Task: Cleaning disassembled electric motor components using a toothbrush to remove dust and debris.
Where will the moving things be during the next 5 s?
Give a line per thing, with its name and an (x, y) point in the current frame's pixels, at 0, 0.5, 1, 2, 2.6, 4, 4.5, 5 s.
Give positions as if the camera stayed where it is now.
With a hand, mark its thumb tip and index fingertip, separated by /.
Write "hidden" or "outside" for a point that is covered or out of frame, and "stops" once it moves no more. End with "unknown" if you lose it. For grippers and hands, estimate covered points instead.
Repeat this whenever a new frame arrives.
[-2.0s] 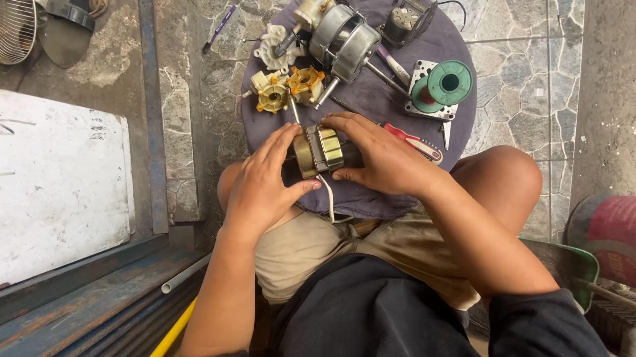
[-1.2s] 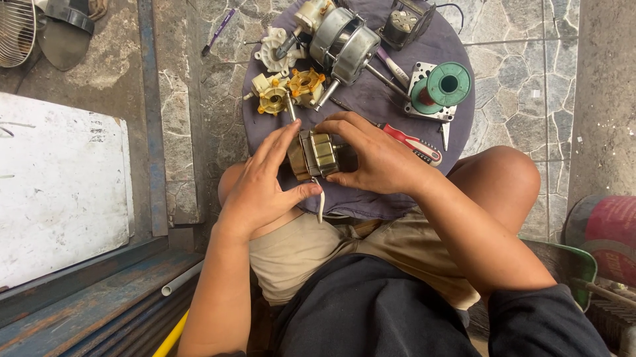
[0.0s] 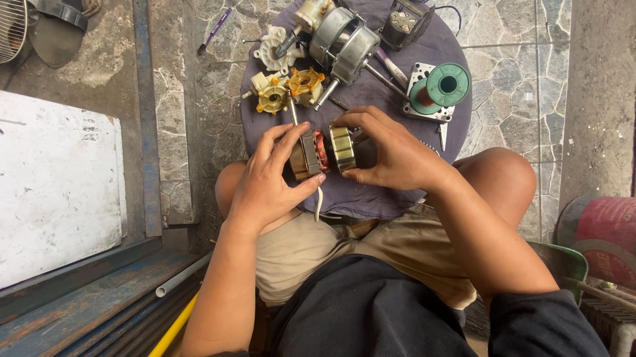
brass-coloured motor end cover: (343, 149) (358, 145) (390, 144) (365, 159) (351, 159) (289, 190) (278, 199) (287, 201)
white and purple toothbrush: (386, 60) (386, 60) (386, 60) (386, 60) (386, 60) (386, 60) (344, 2) (350, 4)
left hand: (320, 181)/(307, 127) (319, 180)/(306, 126) (325, 181)/(309, 122) (336, 189)/(321, 139) (331, 177)/(318, 136) (259, 228)/(284, 149) (251, 241)/(272, 157) (267, 241)/(281, 161)
right hand: (346, 176)/(336, 119) (360, 173)/(352, 115) (386, 185)/(406, 114) (365, 203)/(377, 122) (361, 195)/(367, 122) (402, 73)/(405, 101) (421, 74)/(413, 91) (413, 78)/(412, 93)

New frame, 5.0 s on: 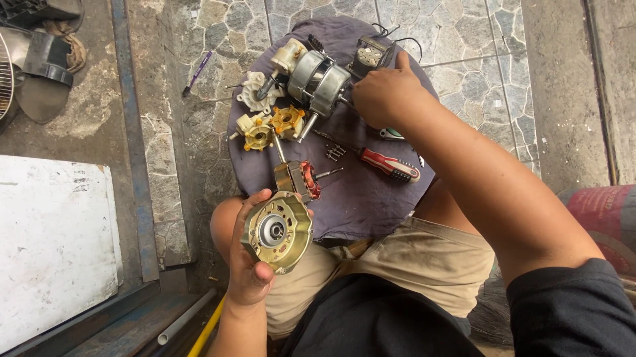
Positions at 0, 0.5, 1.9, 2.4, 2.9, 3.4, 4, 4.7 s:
brass-coloured motor end cover: (277, 232) (279, 232) (279, 234) (280, 234) (278, 234) (275, 232) (255, 188) (283, 188)
white and purple toothbrush: (317, 45) (317, 44) (319, 47) (352, 66) (357, 58) (357, 38) (349, 176) (340, 182)
left hand: (261, 273)/(268, 194) (268, 274)/(269, 193) (271, 273)/(269, 196) (273, 273)/(270, 196) (271, 272)/(269, 194) (257, 266)/(268, 194) (199, 180)/(256, 143) (228, 172)/(284, 144)
right hand: (382, 103)/(384, 116) (380, 99)/(380, 112) (381, 99)/(378, 111) (379, 95)/(373, 108) (355, 92)/(366, 98) (363, 67)/(357, 64) (371, 186)/(345, 171) (355, 195)/(343, 171)

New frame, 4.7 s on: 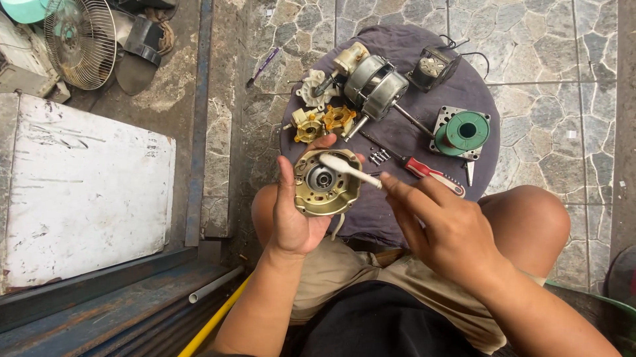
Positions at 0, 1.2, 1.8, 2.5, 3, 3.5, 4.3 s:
white and purple toothbrush: (382, 184) (359, 210) (363, 193) (361, 209) (375, 192) (368, 191) (385, 190)
left hand: (280, 158)/(334, 141) (283, 153)/(324, 141) (286, 163)/(324, 147) (292, 152)/(337, 147) (282, 152)/(330, 146) (283, 158)/(328, 146) (288, 153)/(335, 146)
right hand: (394, 200)/(386, 175) (366, 223)/(357, 200) (377, 205)/(363, 181) (383, 228)/(357, 202) (384, 203)/(377, 184) (375, 204)/(365, 178) (392, 204)/(383, 182)

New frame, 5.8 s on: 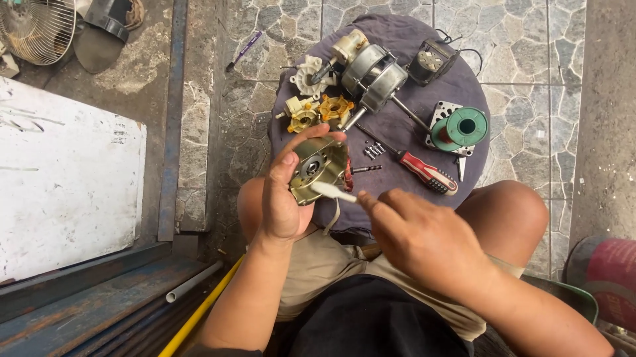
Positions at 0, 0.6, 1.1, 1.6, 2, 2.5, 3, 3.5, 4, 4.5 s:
brass-coloured motor end cover: (317, 170) (318, 166) (323, 159) (325, 161) (332, 166) (337, 166) (341, 167) (330, 166) (350, 171) (352, 176)
white and purple toothbrush: (368, 203) (369, 203) (385, 182) (359, 196) (385, 192) (384, 184) (371, 188) (396, 186) (431, 176) (429, 187)
left hand: (292, 154)/(327, 130) (283, 151)/(322, 130) (282, 138)/(328, 120) (287, 131)/(331, 125) (298, 134)/(340, 132) (303, 130)/(349, 129) (310, 144)/(345, 126) (295, 158)/(321, 126) (365, 206)/(340, 138) (368, 198)/(353, 143)
right hand: (375, 222)/(366, 198) (372, 219)/(365, 194) (395, 196)/(386, 173) (366, 213)/(353, 184) (399, 210)/(383, 182) (392, 198)/(382, 176) (370, 205)/(365, 182) (399, 201)/(394, 179) (422, 180)/(416, 169) (411, 185)/(412, 172)

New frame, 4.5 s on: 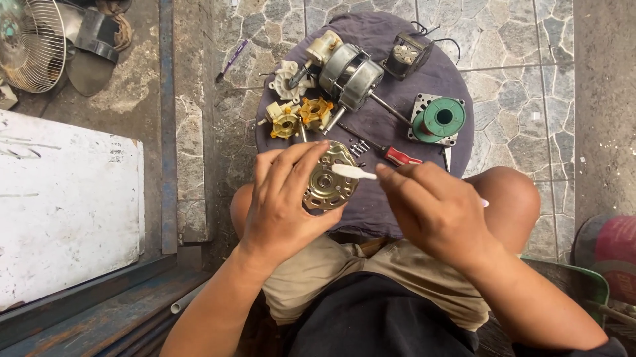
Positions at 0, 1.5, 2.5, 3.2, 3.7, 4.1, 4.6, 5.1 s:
brass-coloured motor end cover: (328, 177) (327, 179) (333, 171) (327, 167) (322, 167) (334, 168) (305, 159) (332, 160)
white and purple toothbrush: (402, 181) (390, 182) (408, 172) (395, 176) (399, 174) (383, 180) (394, 178) (383, 191)
left hand: (347, 197)/(324, 145) (302, 154)/(326, 144) (305, 179)/(313, 155) (311, 190)/(303, 162) (305, 191)/(298, 164) (316, 190)/(308, 159) (291, 186)/(277, 157) (318, 188)/(305, 159)
right hand: (385, 181)/(384, 168) (373, 183)/(370, 168) (385, 169)/(385, 163) (365, 178)/(381, 171) (373, 170)/(388, 168) (364, 182)/(358, 171) (365, 178)/(374, 171) (368, 193)/(354, 179)

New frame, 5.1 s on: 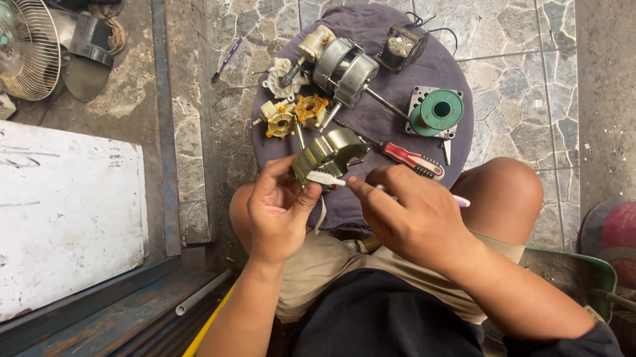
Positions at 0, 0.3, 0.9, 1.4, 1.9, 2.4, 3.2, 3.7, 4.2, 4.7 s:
brass-coloured motor end cover: (330, 159) (313, 152) (308, 171) (309, 172) (306, 175) (281, 164) (307, 168) (286, 165) (309, 184) (307, 178)
white and purple toothbrush: (383, 188) (402, 168) (387, 184) (392, 164) (398, 181) (388, 182) (386, 182) (400, 170) (399, 186) (394, 196)
left hand: (316, 187)/(303, 158) (304, 185)/(280, 143) (330, 206)/(283, 142) (333, 195)/(287, 148) (324, 184)/(295, 162) (308, 196)/(255, 141) (303, 196)/(294, 131) (307, 193)/(267, 131) (332, 197)/(300, 156) (343, 204)/(290, 144)
right hand: (367, 191)/(353, 178) (385, 168)/(378, 154) (368, 191)/(363, 174) (379, 164)/(363, 153) (381, 184)/(368, 169) (383, 189)/(376, 175) (377, 185)/(373, 173) (388, 175)/(384, 171) (369, 185)/(379, 192) (369, 197)/(380, 207)

